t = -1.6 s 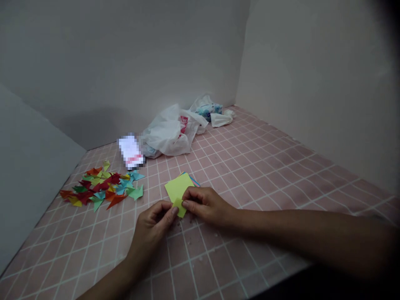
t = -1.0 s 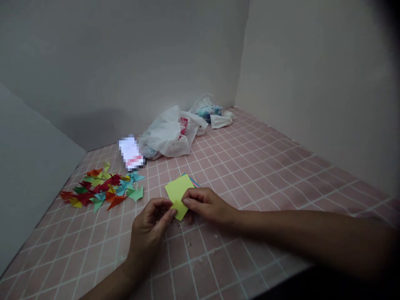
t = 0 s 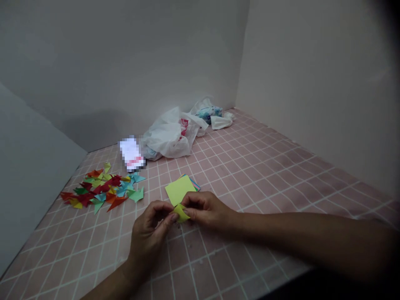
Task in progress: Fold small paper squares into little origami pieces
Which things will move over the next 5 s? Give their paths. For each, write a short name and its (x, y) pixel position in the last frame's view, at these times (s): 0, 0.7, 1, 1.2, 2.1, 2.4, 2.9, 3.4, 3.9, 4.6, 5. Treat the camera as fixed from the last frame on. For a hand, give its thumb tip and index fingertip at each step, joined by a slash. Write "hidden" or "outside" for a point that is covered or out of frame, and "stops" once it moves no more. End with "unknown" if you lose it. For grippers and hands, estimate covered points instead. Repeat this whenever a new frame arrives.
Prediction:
small folded yellow paper: (181, 213) (181, 211) (181, 209) (181, 208) (180, 207) (180, 207) (181, 206) (181, 203) (182, 202) stops
left hand: (173, 214)/(173, 212) (174, 212)/(174, 211) (172, 211)/(170, 210) (172, 211)/(171, 210) (174, 210)/(170, 207) (175, 210)/(171, 207) (175, 211)/(171, 208) (174, 210)/(170, 206) (175, 211)/(172, 205) stops
right hand: (181, 214)/(186, 217) (183, 211)/(186, 217) (184, 208)/(186, 212) (184, 207)/(187, 212) (184, 205)/(186, 210) (184, 205)/(186, 209) (185, 204)/(187, 208) (185, 201)/(188, 205) (185, 199)/(188, 204) stops

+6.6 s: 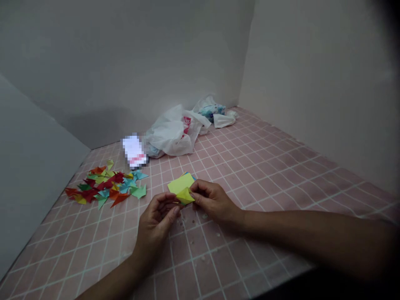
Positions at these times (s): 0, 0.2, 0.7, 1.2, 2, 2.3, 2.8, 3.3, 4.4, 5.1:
small folded yellow paper: (185, 196) (185, 200) (184, 204) (184, 205) (185, 211) (185, 211) (185, 215) (185, 214) (184, 206) (183, 215)
left hand: (179, 207)/(174, 197) (178, 207)/(176, 203) (177, 208)/(177, 206) (181, 211)/(182, 206) (180, 211)/(180, 213) (180, 211)/(180, 209) (181, 212)/(180, 215) (182, 211)/(181, 210) (185, 211)/(178, 222) (182, 209)/(181, 221)
right hand: (188, 195)/(193, 199) (187, 197)/(191, 201) (187, 200)/(189, 205) (186, 202)/(188, 206) (186, 210)/(188, 213) (186, 211)/(190, 214) (187, 213)/(187, 214) (187, 210)/(189, 214) (187, 200)/(193, 206) (186, 209)/(190, 216)

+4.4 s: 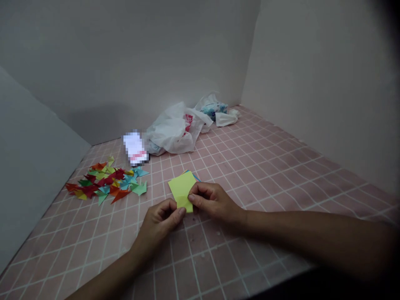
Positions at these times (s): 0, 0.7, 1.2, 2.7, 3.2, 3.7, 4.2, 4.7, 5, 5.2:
small folded yellow paper: (184, 204) (183, 213) (183, 209) (181, 205) (179, 200) (182, 201) (184, 201) (183, 203) stops
left hand: (185, 208)/(179, 220) (183, 207)/(181, 218) (188, 210)/(183, 222) (185, 205)/(180, 218) (179, 202)/(180, 211) (179, 204)/(181, 213) (178, 205)/(173, 200) (180, 208)/(181, 209) (179, 209)/(183, 213) (184, 213)/(187, 213)
right hand: (188, 198)/(193, 204) (186, 207)/(190, 214) (187, 205)/(192, 210) (183, 206)/(190, 209) (185, 192)/(187, 203) (183, 205)/(184, 201) (190, 206)/(191, 206) (191, 207)/(191, 209) (188, 211)/(189, 214) (189, 211)/(192, 216)

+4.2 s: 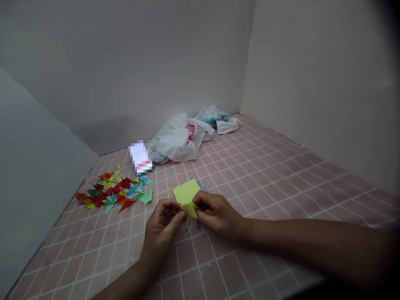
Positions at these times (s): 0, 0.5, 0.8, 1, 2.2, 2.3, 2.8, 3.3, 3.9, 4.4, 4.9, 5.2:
small folded yellow paper: (189, 209) (189, 211) (188, 215) (189, 214) (185, 212) (185, 212) (185, 213) (185, 214) (188, 219) (188, 214) (187, 211) (188, 218)
left hand: (184, 213)/(179, 208) (186, 216)/(187, 218) (185, 217)/(188, 222) (190, 221)/(192, 221) (185, 216)/(185, 215) (185, 216)/(185, 215) (186, 216)/(186, 216) (187, 216)/(188, 217) (187, 215)/(188, 220) (187, 213)/(189, 213) (189, 215)/(188, 215) (187, 215)/(185, 217)
right hand: (196, 214)/(197, 214) (196, 216)/(196, 217) (194, 219)/(194, 222) (195, 219)/(198, 224) (190, 218)/(194, 216) (190, 217)/(194, 217) (190, 216)/(193, 216) (190, 217)/(194, 217) (192, 218)/(197, 219) (192, 210)/(198, 211) (189, 210)/(196, 210) (187, 222)/(194, 216)

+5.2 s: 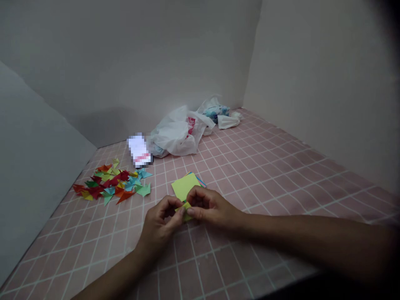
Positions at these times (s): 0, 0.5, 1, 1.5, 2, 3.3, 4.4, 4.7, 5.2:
left hand: (184, 207)/(183, 210) (189, 212)/(187, 217) (191, 213)/(181, 223) (186, 208)/(182, 218) (185, 208)/(182, 205) (184, 212)/(182, 218) (189, 209)/(187, 218) (191, 210)/(185, 225) (189, 208)/(185, 222)
right hand: (184, 214)/(192, 209) (186, 211)/(193, 208) (186, 214)/(193, 213) (185, 207)/(194, 207) (190, 207)/(192, 205) (188, 210)/(196, 211) (189, 208)/(196, 213) (189, 208)/(198, 215) (189, 200)/(198, 212)

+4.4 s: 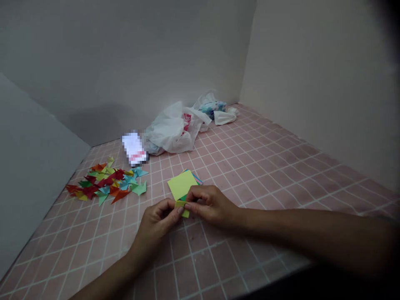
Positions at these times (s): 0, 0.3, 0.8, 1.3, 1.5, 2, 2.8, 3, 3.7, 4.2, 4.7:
left hand: (184, 207)/(183, 216) (186, 208)/(180, 222) (184, 206)/(181, 220) (182, 206)/(176, 219) (182, 205)/(177, 213) (180, 205)/(179, 215) (180, 206)/(181, 213) (178, 205)/(179, 212) (182, 209)/(183, 212) (182, 210)/(182, 211) (180, 209)/(177, 202)

